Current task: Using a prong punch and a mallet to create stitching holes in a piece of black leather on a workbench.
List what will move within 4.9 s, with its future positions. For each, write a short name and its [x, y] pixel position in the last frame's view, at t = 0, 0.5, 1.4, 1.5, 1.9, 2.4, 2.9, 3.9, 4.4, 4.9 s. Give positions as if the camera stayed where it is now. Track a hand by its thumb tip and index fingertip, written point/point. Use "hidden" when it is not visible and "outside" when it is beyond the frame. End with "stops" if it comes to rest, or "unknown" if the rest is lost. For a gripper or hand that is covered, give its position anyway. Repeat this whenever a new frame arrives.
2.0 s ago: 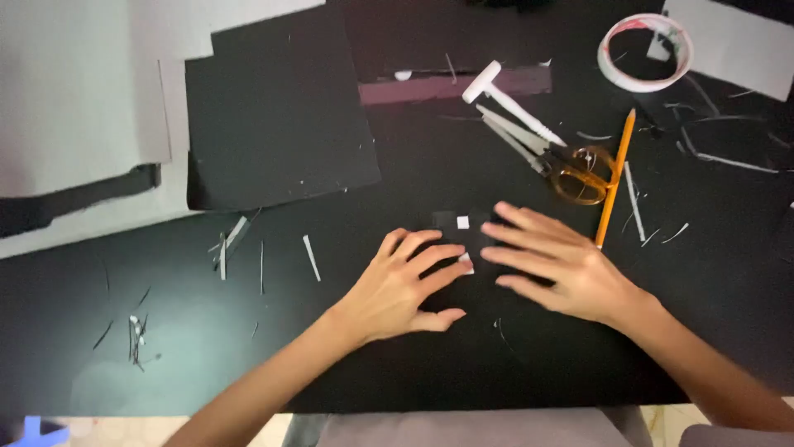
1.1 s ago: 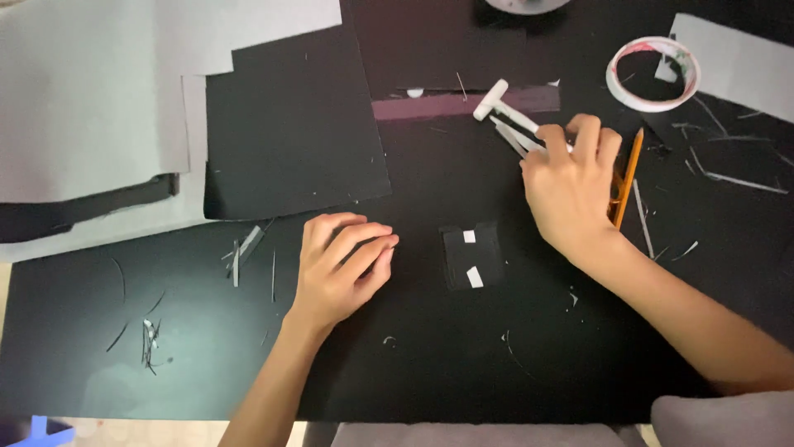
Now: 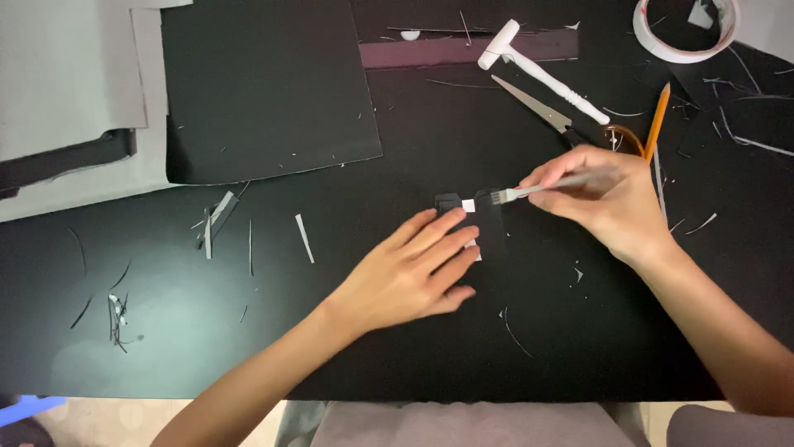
metal prong punch: [541, 187] [558, 195] [550, 192] [548, 192] [541, 189] [537, 178] [547, 180] [546, 179] [554, 192] [544, 210]
left hand: [475, 286]/[471, 254] [488, 314]/[486, 243] [487, 309]/[485, 243] [485, 308]/[485, 243] [490, 307]/[484, 243] [492, 305]/[484, 242] [489, 302]/[481, 244] [489, 297]/[484, 241] [489, 300]/[496, 237] [490, 307]/[494, 236]
right hand: [531, 198]/[544, 190] [538, 205]/[541, 205] [538, 208]/[537, 201] [538, 207]/[536, 199] [534, 208]/[528, 188] [517, 203]/[512, 185] [520, 202]/[521, 195] [521, 200]/[521, 196] [540, 211]/[510, 213] [535, 225]/[510, 221]

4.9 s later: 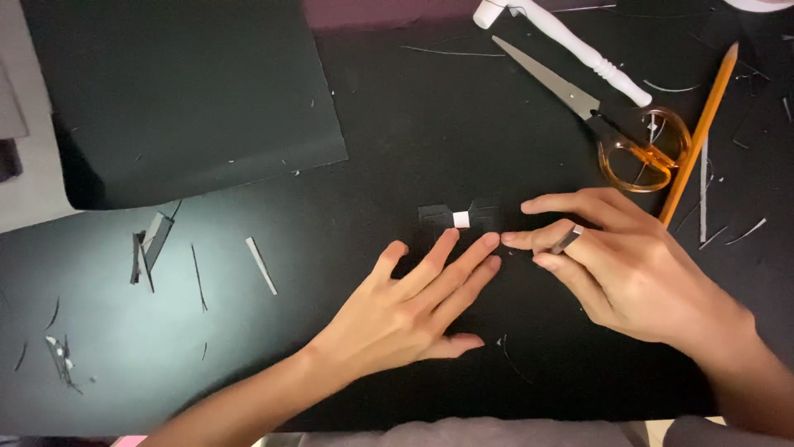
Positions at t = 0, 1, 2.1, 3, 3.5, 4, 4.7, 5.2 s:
metal prong punch: [560, 246] [564, 242] [566, 241] [572, 223] [571, 222] stops
left hand: [487, 336]/[493, 260] [443, 283]/[420, 220] [494, 311]/[488, 242] stops
right hand: [545, 250]/[513, 241] [546, 256]/[546, 269] [548, 259]/[546, 267] [538, 229]/[539, 217] stops

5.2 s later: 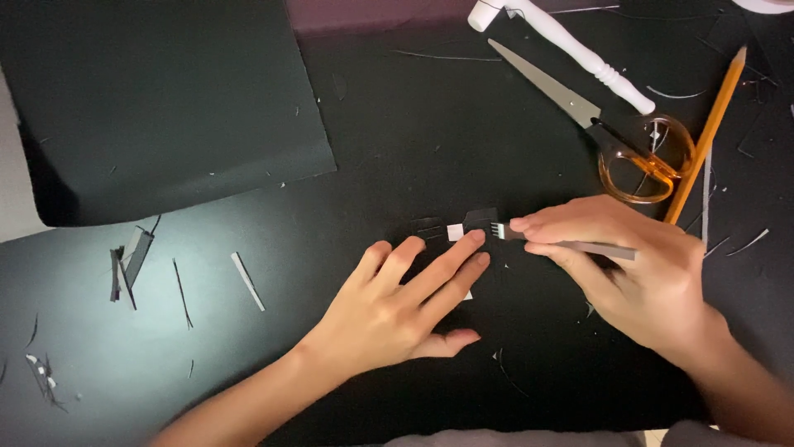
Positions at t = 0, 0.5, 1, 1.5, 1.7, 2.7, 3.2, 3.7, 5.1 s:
metal prong punch: [563, 243] [562, 243] [555, 246] [556, 241] [560, 238] [512, 245] [516, 228] [522, 214] [522, 216]
small black leather piece with two white tape tabs: [457, 256] [456, 257] [457, 257] [456, 257] [456, 256] [451, 242] [454, 229] [464, 219] [462, 211]
left hand: [485, 329]/[478, 258] [484, 328]/[478, 258] [485, 327]/[480, 259] [475, 310]/[481, 261] [474, 308]/[480, 262] [439, 269]/[465, 261] [459, 277]/[474, 265] [433, 253]/[472, 255] [433, 263]/[467, 248]
right hand: [533, 243]/[531, 233] [529, 245]/[531, 230] [530, 243]/[524, 244] [530, 241]/[527, 237] [534, 237]/[531, 235] [501, 261]/[502, 248] [501, 265]/[500, 250] [492, 254]/[501, 242] [493, 249]/[495, 239]

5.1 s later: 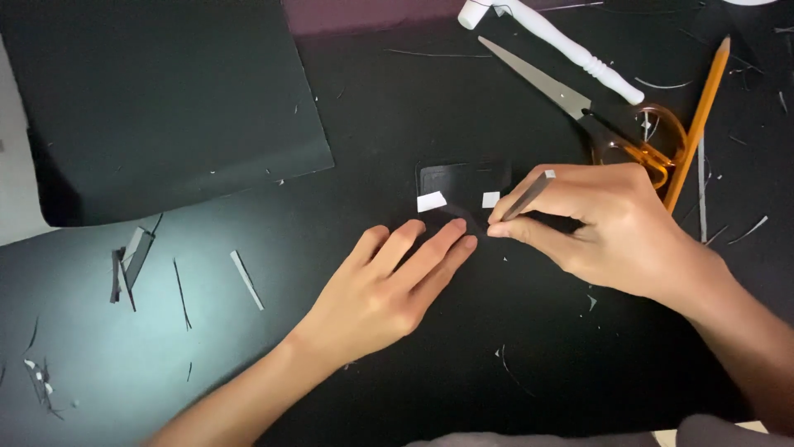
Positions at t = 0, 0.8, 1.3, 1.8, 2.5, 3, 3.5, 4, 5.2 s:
small black leather piece with two white tape tabs: [463, 201] [463, 200] [464, 203] [465, 203] [462, 202] [461, 202] [461, 202] [473, 178] [453, 191]
left hand: [435, 254]/[469, 238] [438, 256]/[469, 238] [437, 260]/[470, 239] [437, 254]/[469, 238] [441, 263]/[469, 239] [434, 254]/[468, 238] [435, 252]/[467, 237] [517, 224]/[514, 206] [463, 257]/[467, 226]
right hand: [494, 236]/[496, 225] [492, 233]/[500, 229] [494, 233]/[495, 225] [492, 234]/[500, 232] [494, 232]/[496, 225] [491, 227]/[491, 218] [489, 234]/[496, 232] [494, 224]/[505, 215] [493, 209]/[491, 222]

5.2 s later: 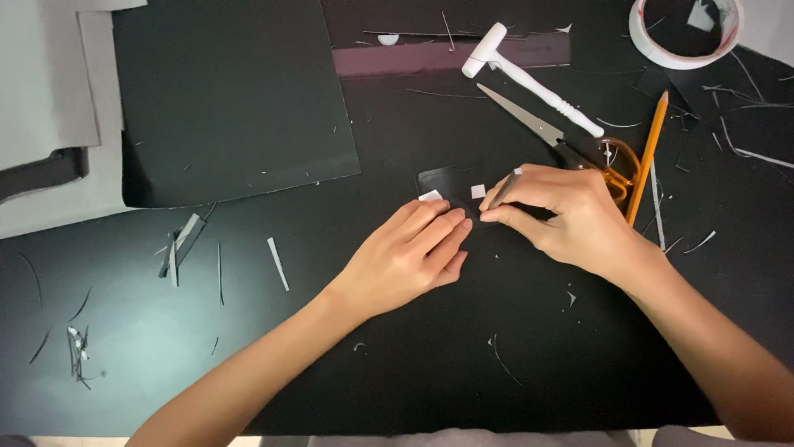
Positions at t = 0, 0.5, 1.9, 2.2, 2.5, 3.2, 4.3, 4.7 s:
metal prong punch: [500, 195] [492, 204] [497, 208] [500, 222] [499, 215] [493, 215] [496, 206] [504, 212]
white mallet: [532, 84] [532, 84] [532, 84] [532, 84] [532, 84] [532, 84] [640, 71] [645, 190]
small black leather piece with two white tape tabs: [455, 195] [457, 196] [453, 174] [453, 179] [452, 191] [460, 239] stops
left hand: [462, 254]/[466, 227] [461, 252]/[469, 226] [461, 249]/[468, 224] [462, 247]/[468, 224] [461, 250]/[467, 228] [487, 231]/[489, 196] [494, 224]/[490, 222] [497, 226]/[501, 219]
right hand: [486, 206]/[485, 215] [479, 212]/[487, 222] [486, 225]/[479, 211] [483, 227]/[482, 223] [484, 232]/[482, 219] [486, 220]/[486, 227] [695, 127]/[703, 94] [693, 267]/[710, 220]

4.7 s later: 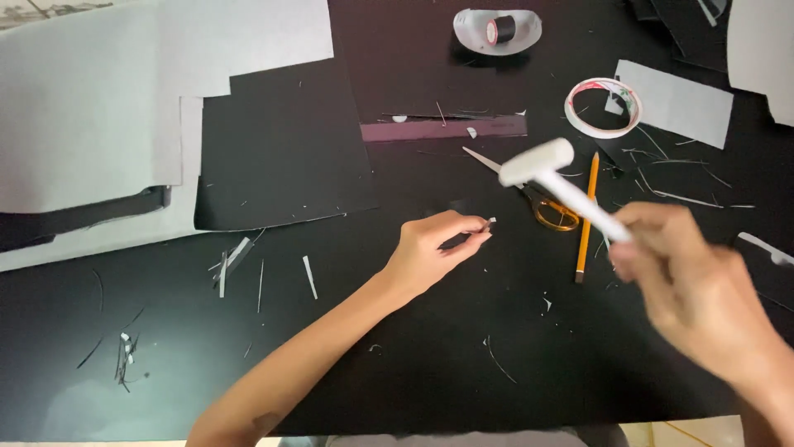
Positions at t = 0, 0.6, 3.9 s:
white mallet: [577, 200] [551, 229] [549, 244]
right hand: [623, 257]/[626, 222] [603, 282]/[596, 267] [603, 298]/[600, 297]

